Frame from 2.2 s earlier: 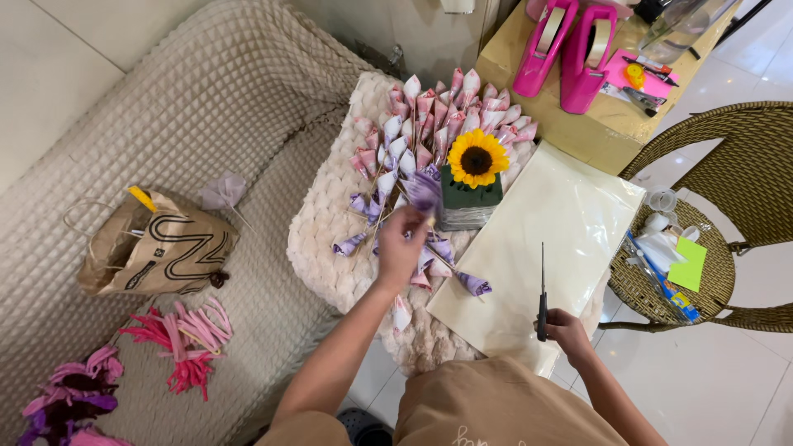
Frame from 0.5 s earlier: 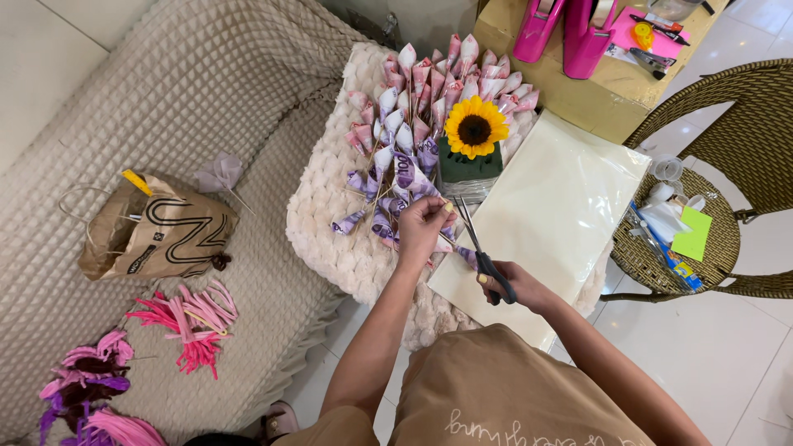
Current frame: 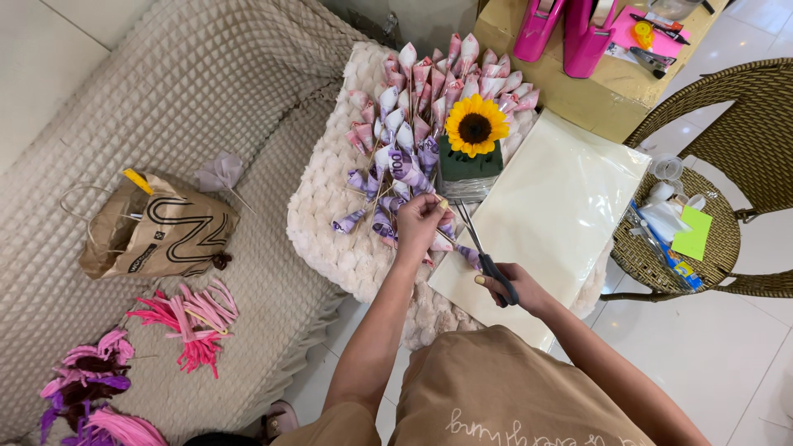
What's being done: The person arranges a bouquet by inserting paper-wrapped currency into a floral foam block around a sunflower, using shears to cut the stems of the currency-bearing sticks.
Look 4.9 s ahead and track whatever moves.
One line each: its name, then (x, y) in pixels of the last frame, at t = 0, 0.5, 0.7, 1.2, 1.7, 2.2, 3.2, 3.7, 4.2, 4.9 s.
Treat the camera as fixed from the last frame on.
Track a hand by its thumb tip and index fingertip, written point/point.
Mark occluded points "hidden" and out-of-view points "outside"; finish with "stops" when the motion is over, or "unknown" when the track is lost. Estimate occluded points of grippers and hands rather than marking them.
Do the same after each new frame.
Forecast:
black-handled scissors: (484, 259) (496, 268) (496, 272) (516, 251) stops
purple banknote cone on a stick: (406, 171) (415, 191) (394, 183) (399, 96) (413, 85) (422, 83) (430, 93) (423, 91) (421, 92) (430, 97)
left hand: (445, 203)/(446, 203) (447, 217)/(448, 217) (431, 207)/(430, 205) (435, 129)/(435, 129) (436, 123)/(436, 122) (441, 122)/(442, 123) (445, 134)/(448, 130) (440, 124)/(444, 124) (438, 126)/(439, 127) (443, 134)/(446, 128)
right hand: (474, 279)/(492, 296) (486, 285)/(505, 298) (487, 292)/(508, 299) (529, 264)/(531, 254) (481, 190)/(502, 148) (480, 183)/(499, 149) stops

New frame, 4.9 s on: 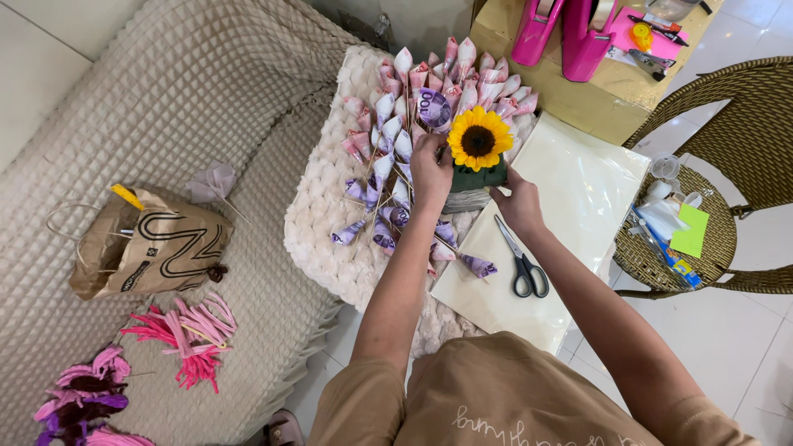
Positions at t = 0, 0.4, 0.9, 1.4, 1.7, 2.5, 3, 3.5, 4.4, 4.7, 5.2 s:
black-handled scissors: (522, 259) (522, 259) (522, 259) (522, 259) (521, 259) (507, 267) (512, 267) (515, 277) (521, 260) stops
purple banknote cone on a stick: (432, 109) (432, 111) (434, 110) (377, 115) (377, 140) (437, 174) (448, 180) (455, 197) (417, 97) (432, 102) (425, 93)
left hand: (447, 146)/(450, 140) (448, 147)/(453, 141) (450, 145)/(453, 140) (420, 148)/(421, 149) (424, 167)/(426, 168) (476, 207)/(477, 208) (484, 215)/(485, 217) (490, 230)/(491, 231) (443, 133)/(443, 130) (448, 143)/(452, 138) (441, 134)/(443, 130)
right hand: (487, 189)/(502, 159) (483, 193)/(498, 150) (485, 193)/(497, 155) (513, 247)/(522, 240) (526, 286)/(539, 281) (495, 287)/(506, 306) (498, 288)/(516, 310) (499, 297)/(518, 316) (494, 197)/(517, 159) (479, 190)/(500, 146) (480, 188)/(502, 145)

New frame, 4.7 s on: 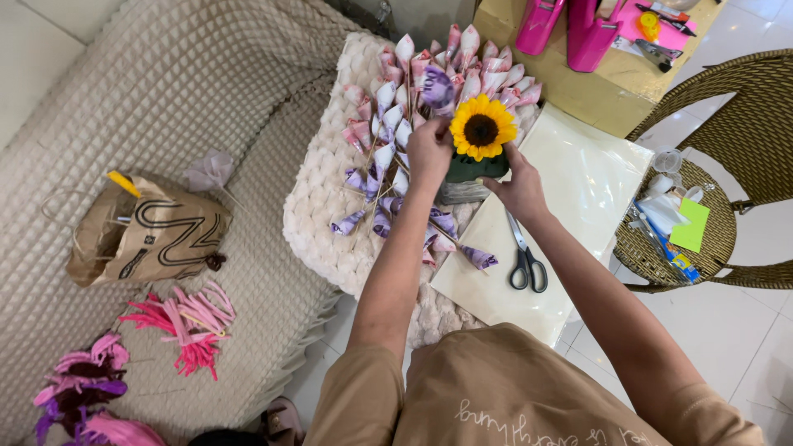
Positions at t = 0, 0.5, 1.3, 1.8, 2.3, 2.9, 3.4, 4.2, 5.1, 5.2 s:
purple banknote cone on a stick: (437, 89) (430, 80) (445, 107) (446, 100) (445, 102) (445, 104) (446, 105) (444, 101) (447, 105) (446, 107)
left hand: (452, 132)/(457, 127) (446, 122)/(448, 119) (453, 142)/(455, 136) (452, 133)/(451, 132) (452, 136)/(453, 131) (452, 137)/(453, 133) (454, 139)/(453, 134) (451, 136)/(450, 130) (451, 140)/(449, 132) (436, 144)/(432, 128)
right hand: (483, 181)/(506, 137) (484, 179)/(507, 135) (481, 182)/(506, 136) (484, 181)/(506, 137) (484, 182)/(506, 137) (483, 182)/(504, 139) (482, 182)/(503, 138) (483, 178)/(505, 135) (485, 183)/(512, 133) (496, 190)/(527, 143)

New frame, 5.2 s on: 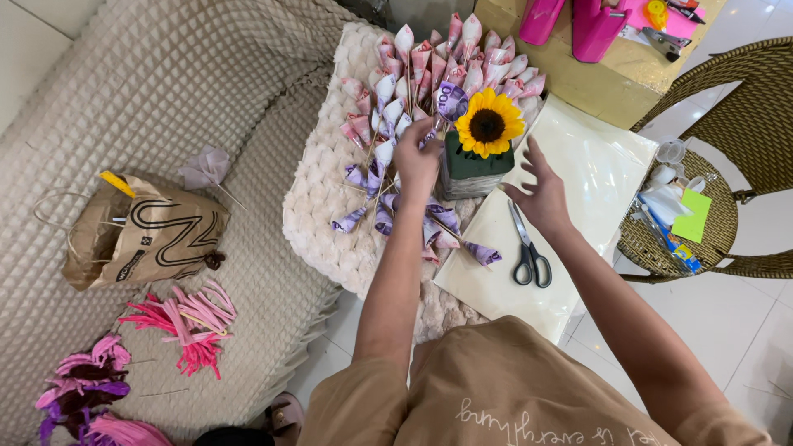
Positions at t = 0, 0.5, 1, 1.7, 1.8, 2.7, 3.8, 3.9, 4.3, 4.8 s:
black-handled scissors: (527, 247) (523, 248) (532, 255) (494, 267) (492, 267) (497, 263) (502, 275) (503, 277) (503, 259) (508, 262)
purple banknote cone on a stick: (482, 254) (483, 258) (506, 237) (416, 180) (418, 179) (421, 177) (433, 203) (430, 203) (381, 163) (397, 134)
left hand: (439, 140)/(434, 123) (464, 243)/(465, 247) (480, 240)/(481, 240) (448, 201)/(445, 201) (450, 201)/(446, 201) (460, 209)/(456, 205) (470, 233)/(470, 234) (468, 232)/(468, 232) (439, 166)/(438, 163) (443, 148)/(443, 147)
right hand: (501, 187)/(533, 137) (534, 271)/(544, 268) (534, 281)/(538, 267) (485, 285)/(490, 305) (483, 284)/(490, 303) (483, 279)/(499, 295) (490, 291)/(507, 304) (492, 293)/(510, 306) (515, 282)/(519, 270) (497, 182)/(519, 136)

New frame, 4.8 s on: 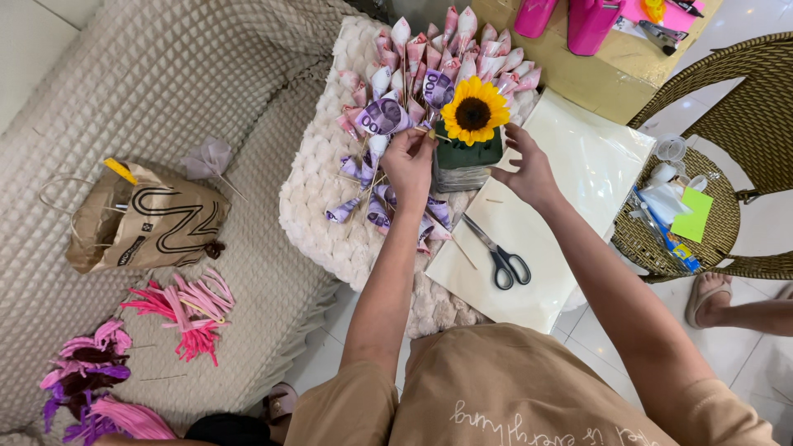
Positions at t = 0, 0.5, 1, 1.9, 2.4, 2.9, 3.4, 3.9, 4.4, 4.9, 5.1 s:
black-handled scissors: (497, 253) (497, 253) (497, 253) (497, 253) (497, 253) (497, 253) (497, 253) (497, 253) (497, 251) (500, 258) (506, 267)
purple banknote cone on a stick: (383, 118) (397, 114) (408, 115) (420, 127) (424, 128) stops
left hand: (431, 134)/(430, 133) (434, 133)/(432, 131) (439, 135)/(436, 131) (436, 140)/(440, 136) (443, 145)/(440, 135) (441, 141)/(437, 132) (443, 141)/(439, 132) (444, 142)/(440, 134) (397, 191)/(397, 185) (460, 225)/(461, 224) (455, 235)/(448, 238)
right hand: (485, 170)/(508, 124) (479, 167)/(499, 119) (477, 166)/(498, 120) (479, 167)/(497, 122) (478, 167)/(496, 121) (479, 166)/(496, 120) (478, 167)/(496, 121) (479, 167)/(497, 119) (510, 280)/(516, 267) (509, 284)/(508, 275) (506, 298)/(504, 294)

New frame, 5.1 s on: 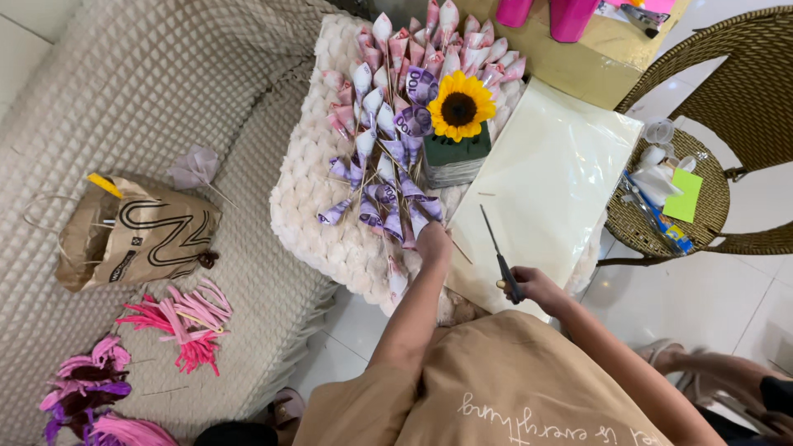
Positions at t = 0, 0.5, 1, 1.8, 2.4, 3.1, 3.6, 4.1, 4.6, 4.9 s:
black-handled scissors: (501, 258) (521, 285) (493, 264) (487, 249) (490, 256) (495, 249) stops
purple banknote cone on a stick: (429, 207) (465, 234) (405, 193) (418, 194) (416, 195) (470, 187) (508, 102) (451, 13) (443, 32) (442, 44)
left hand: (448, 230)/(441, 233) (485, 260)/(479, 257) (440, 207)/(434, 206) (448, 206)/(443, 205) (445, 210)/(442, 208) (474, 215)/(473, 209) (464, 186)/(457, 172) (446, 150)/(429, 135) stops
right hand: (502, 289)/(500, 285) (516, 309)/(522, 318) (485, 284)/(497, 299) (479, 266)/(492, 280) (485, 274)/(502, 284) (477, 216)/(477, 204) (510, 158)/(503, 145) (453, 69)/(450, 60) (442, 83)/(437, 71) (448, 94)/(439, 80)

